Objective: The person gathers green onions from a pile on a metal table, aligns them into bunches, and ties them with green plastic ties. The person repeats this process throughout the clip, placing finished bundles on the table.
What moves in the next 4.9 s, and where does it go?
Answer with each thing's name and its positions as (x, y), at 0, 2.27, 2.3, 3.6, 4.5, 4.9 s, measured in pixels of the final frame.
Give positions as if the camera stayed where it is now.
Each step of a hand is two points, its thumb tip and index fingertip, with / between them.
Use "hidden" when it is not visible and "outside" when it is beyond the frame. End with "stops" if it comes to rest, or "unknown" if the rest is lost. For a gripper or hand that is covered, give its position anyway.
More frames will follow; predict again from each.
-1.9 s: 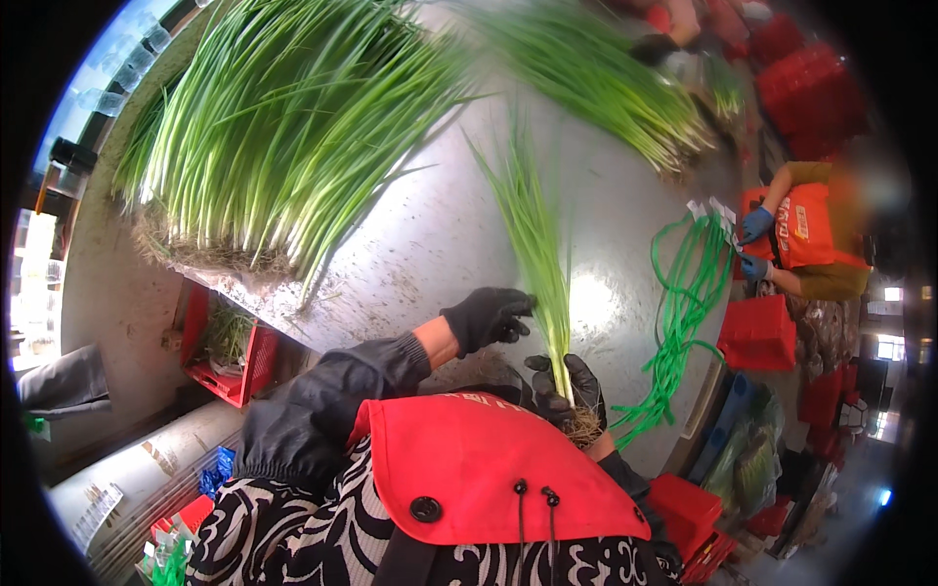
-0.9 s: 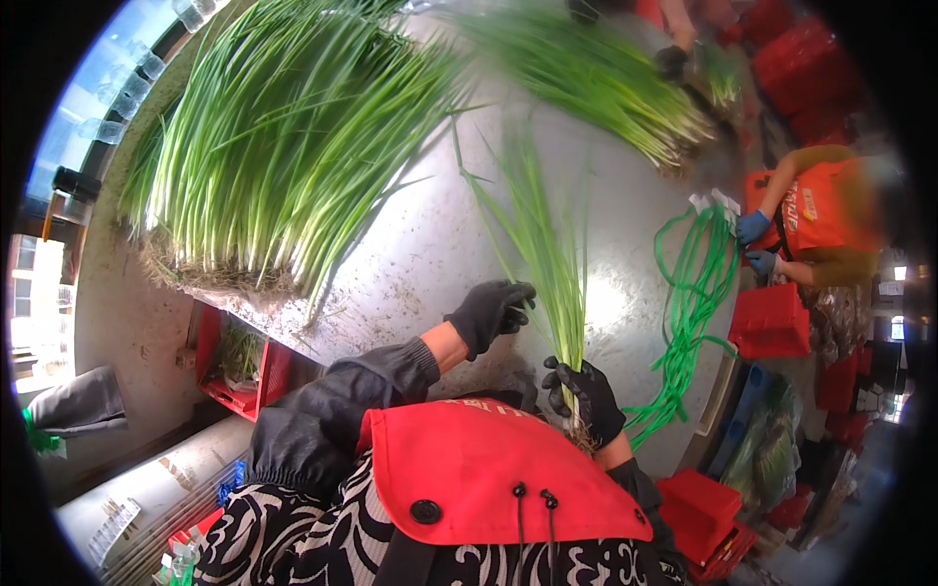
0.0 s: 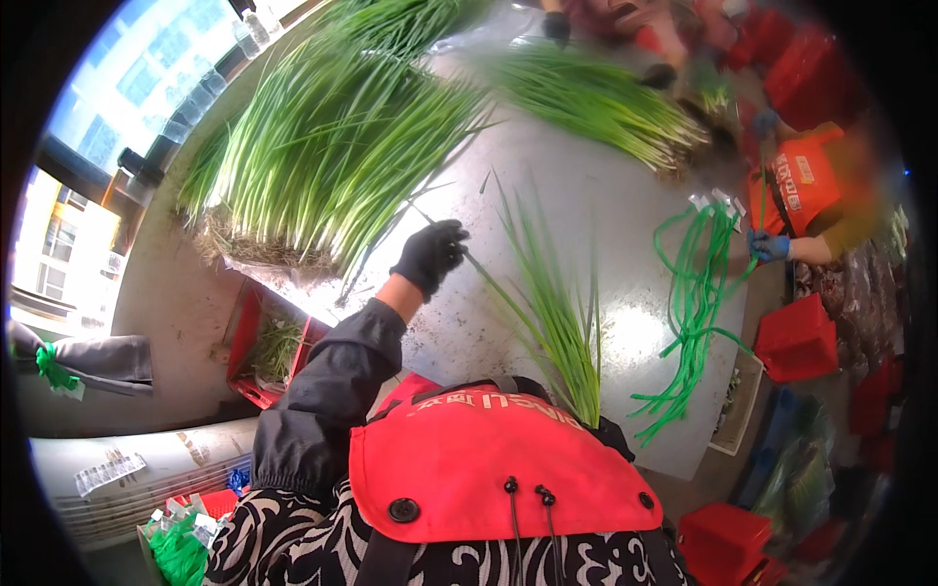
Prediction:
bunch of green onions: (564, 334) (538, 290) (539, 289) (556, 259) (540, 285) (547, 337)
left hand: (458, 245)/(464, 230) (514, 302)/(513, 311) (513, 303)/(513, 310) (277, 261)/(291, 252) (542, 283)/(552, 263) (484, 235)/(495, 238)
right hand: (580, 428)/(576, 424) (539, 340)/(529, 344) (542, 341)/(532, 344) (549, 305)/(541, 301) (546, 376)/(535, 376) (569, 442)/(566, 440)

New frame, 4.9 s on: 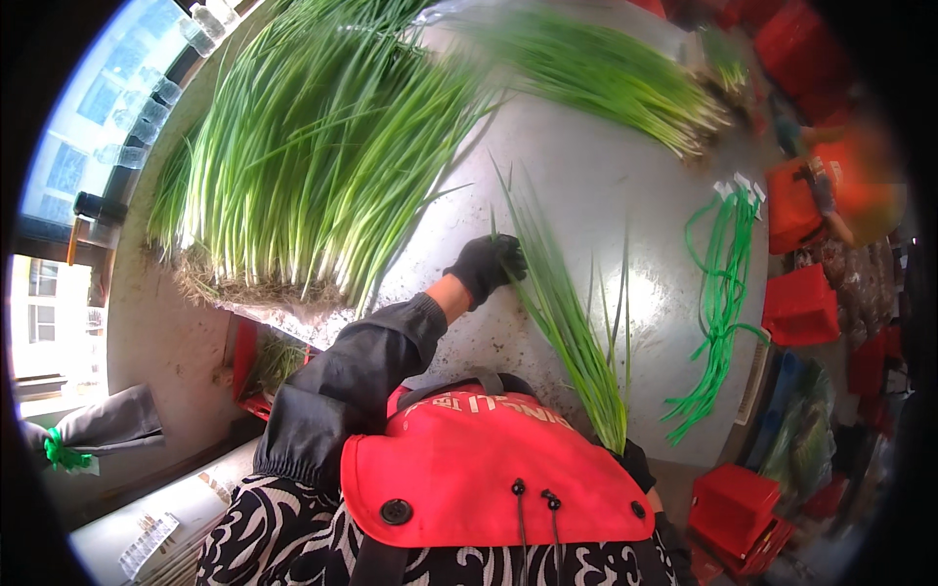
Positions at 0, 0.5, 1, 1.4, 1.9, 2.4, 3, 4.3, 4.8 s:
bunch of green onions: (577, 344) (575, 358) (578, 335) (565, 272) (575, 80) hidden hidden hidden hidden
bunch of green onions: hidden hidden hidden hidden hidden hidden (396, 208) (451, 207) (486, 218)
left hand: (507, 244)/(518, 245) (481, 221)/(490, 226) (491, 354)/(476, 353) (553, 217)/(593, 217) (489, 4)/(500, 4) (484, 147)/(482, 150) (380, 287)/(350, 253) (461, 291)/(440, 261) (467, 294)/(457, 293)
right hand: (606, 451)/(603, 446) (606, 460)/(605, 456) (605, 438)/(600, 431) (583, 426)/(578, 414) (692, 194)/(695, 178) (624, 233)/(637, 212) (545, 338)/(545, 324) (470, 273)/(446, 277) (495, 300)/(487, 294)

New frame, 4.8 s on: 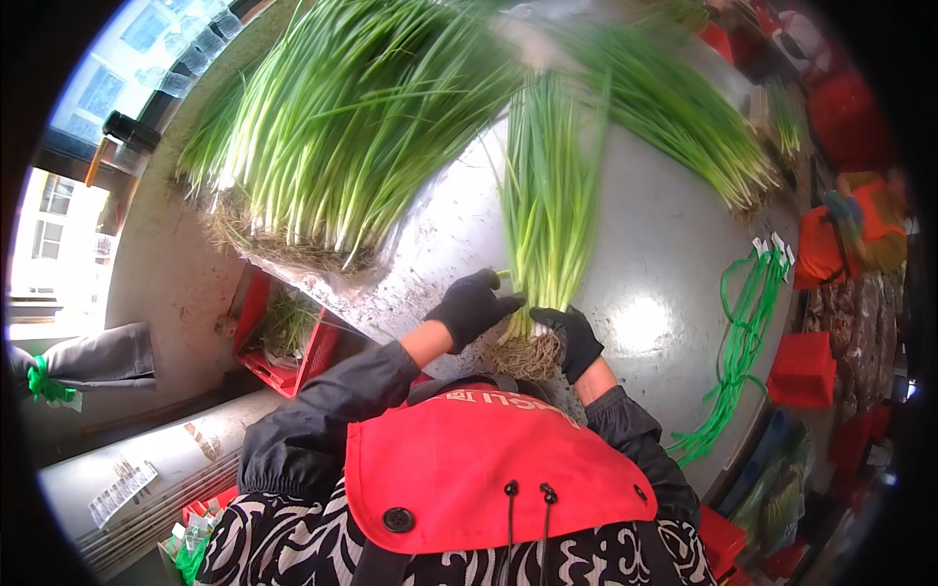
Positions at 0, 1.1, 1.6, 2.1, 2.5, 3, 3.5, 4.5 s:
bunch of green onions: (548, 227) (594, 244) (595, 262) (594, 264) (592, 264) (593, 277) (596, 265) (599, 280)
left hand: (517, 299)/(505, 295) (577, 300)/(571, 306) (569, 311)/(551, 317) (567, 345)/(562, 345) (561, 342)/(555, 336) (565, 313)/(561, 308) (569, 319)/(576, 309) (543, 220)/(544, 235)
right hand: (542, 309)/(532, 301) (592, 334)/(580, 328) (591, 352)/(580, 349) (583, 359)/(577, 345) (581, 360)/(581, 345) (590, 365)/(582, 358) (587, 370)/(585, 358) (601, 362)/(592, 351)

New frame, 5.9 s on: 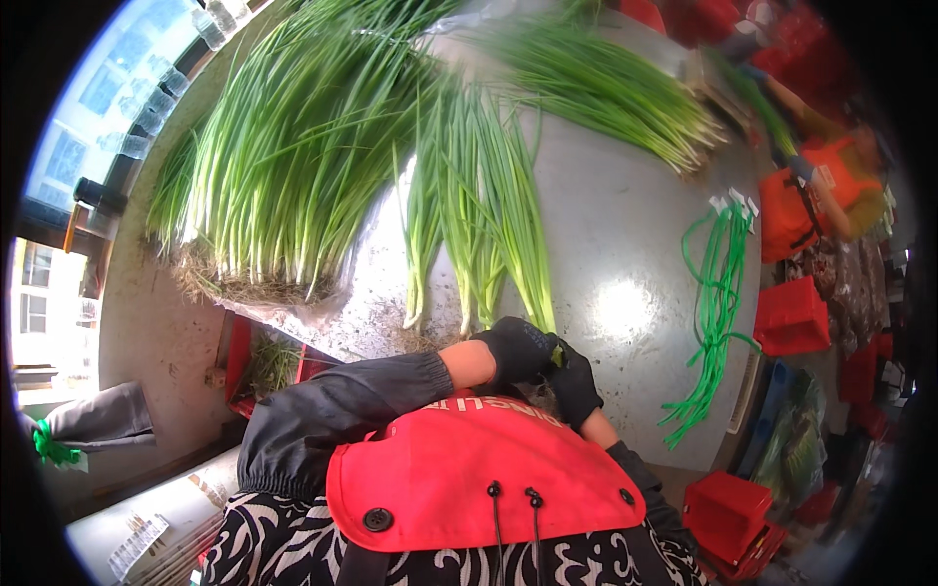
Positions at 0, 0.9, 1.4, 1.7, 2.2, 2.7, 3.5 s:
bunch of green onions: (525, 246) (569, 258) (548, 268) (570, 262) (570, 265) (551, 271) (556, 287)
left hand: (539, 369)/(540, 351) (480, 263)/(483, 267) (548, 319)/(540, 332) (535, 315)/(540, 323) (521, 305)/(516, 310) (560, 328)/(565, 323) (524, 235)/(514, 231)
right hand: (542, 361)/(541, 343) (579, 360)/(589, 326) (545, 361)/(563, 335) (585, 341)/(574, 340) (588, 340)/(572, 342) (558, 382)/(555, 368) (563, 374)/(561, 369)

